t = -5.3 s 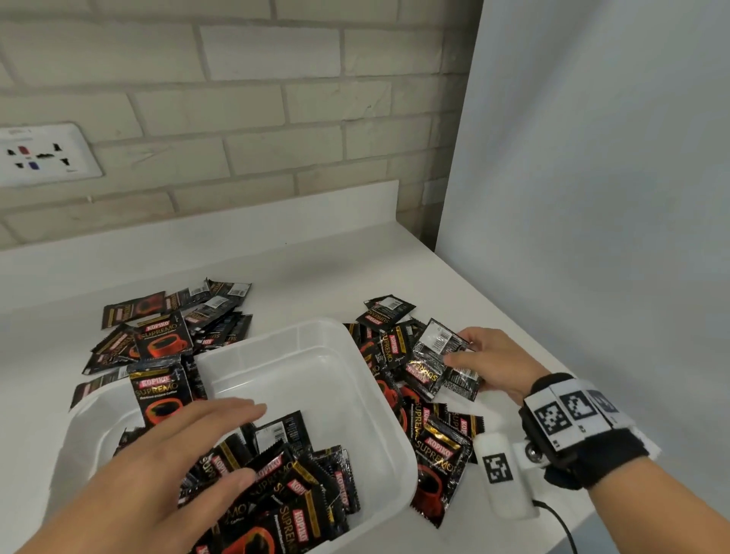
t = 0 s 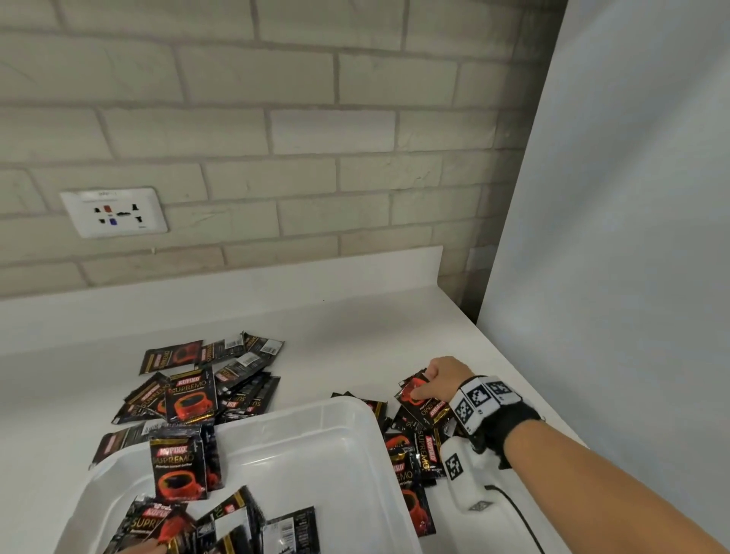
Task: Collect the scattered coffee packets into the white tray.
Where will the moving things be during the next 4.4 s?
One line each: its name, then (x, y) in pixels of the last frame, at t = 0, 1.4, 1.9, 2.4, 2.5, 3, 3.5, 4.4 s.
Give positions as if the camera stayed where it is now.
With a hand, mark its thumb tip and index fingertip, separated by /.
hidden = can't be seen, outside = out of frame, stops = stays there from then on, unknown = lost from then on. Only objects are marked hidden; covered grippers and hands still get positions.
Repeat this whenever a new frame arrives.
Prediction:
bunch of black and red coffee packets: hidden hidden (282, 440) outside outside outside stops

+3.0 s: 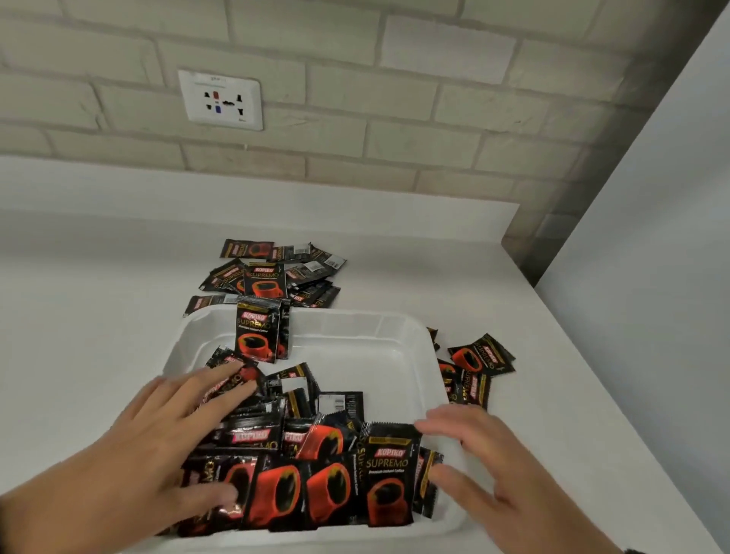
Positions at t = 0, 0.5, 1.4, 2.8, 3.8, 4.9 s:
bunch of black and red coffee packets: (473, 368) (473, 368) (473, 368) (462, 395) (380, 455) (338, 467)
left hand: (244, 489)/(260, 384) outside/(225, 412) (207, 416)/(213, 337) (169, 427)/(183, 364) (375, 468)/(405, 403) (301, 486)/(320, 460)
right hand: (438, 500)/(405, 421) outside/(289, 502) (493, 368)/(467, 327) (443, 418)/(462, 390) (383, 474)/(376, 424) (375, 493)/(356, 448)

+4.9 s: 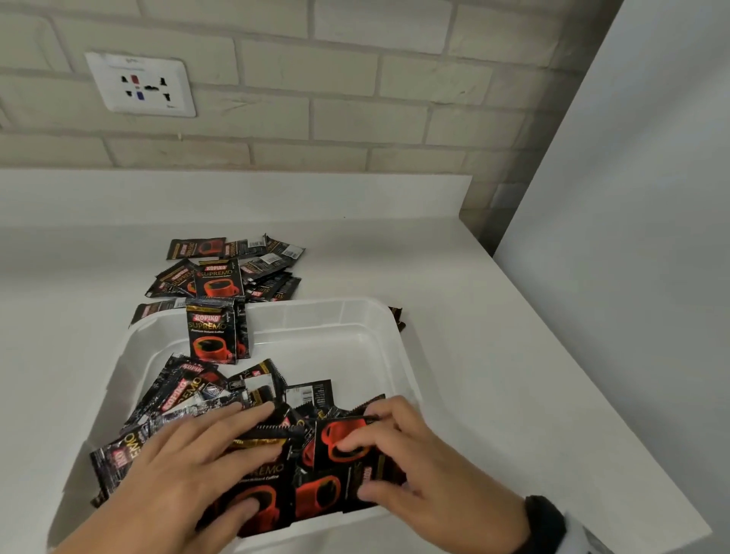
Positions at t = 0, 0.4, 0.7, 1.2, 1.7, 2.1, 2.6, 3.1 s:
small bunch of black and red coffee packets: (397, 318) (397, 318) (385, 310) (406, 283) (350, 439) (345, 423) hidden hidden
pile of black and red coffee packets: (225, 272) (225, 272) (225, 272) (225, 272) (225, 272) (225, 272) (225, 272) (223, 287)
right hand: (348, 478)/(324, 437) (422, 309)/(413, 306) (375, 312)/(377, 292) (405, 292)/(402, 286) (373, 445)/(329, 402) (382, 320)/(368, 316) (286, 284)/(258, 242) (252, 298)/(228, 255)

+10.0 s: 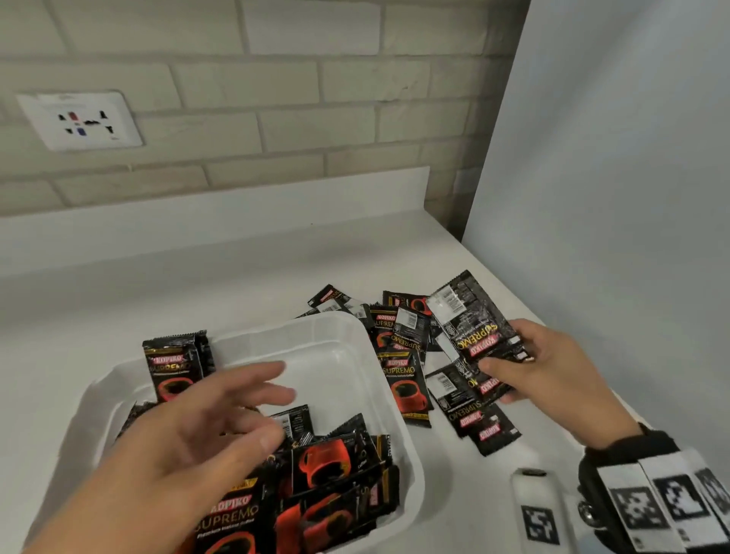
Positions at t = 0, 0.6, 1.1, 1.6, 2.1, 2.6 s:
bunch of black Kopiko coffee packets: (477, 326) (257, 372) (147, 429) (153, 493) (158, 545) (158, 545)
black coffee packet with red cup: hidden (305, 429) (307, 434) (337, 460) (349, 470) (349, 470)
left hand: (275, 514)/(296, 373) (281, 414)/(258, 358) (133, 510)/(118, 423) unknown
right hand: (471, 358)/(473, 332) (288, 460)/(273, 419) (306, 427)/(311, 408) unknown

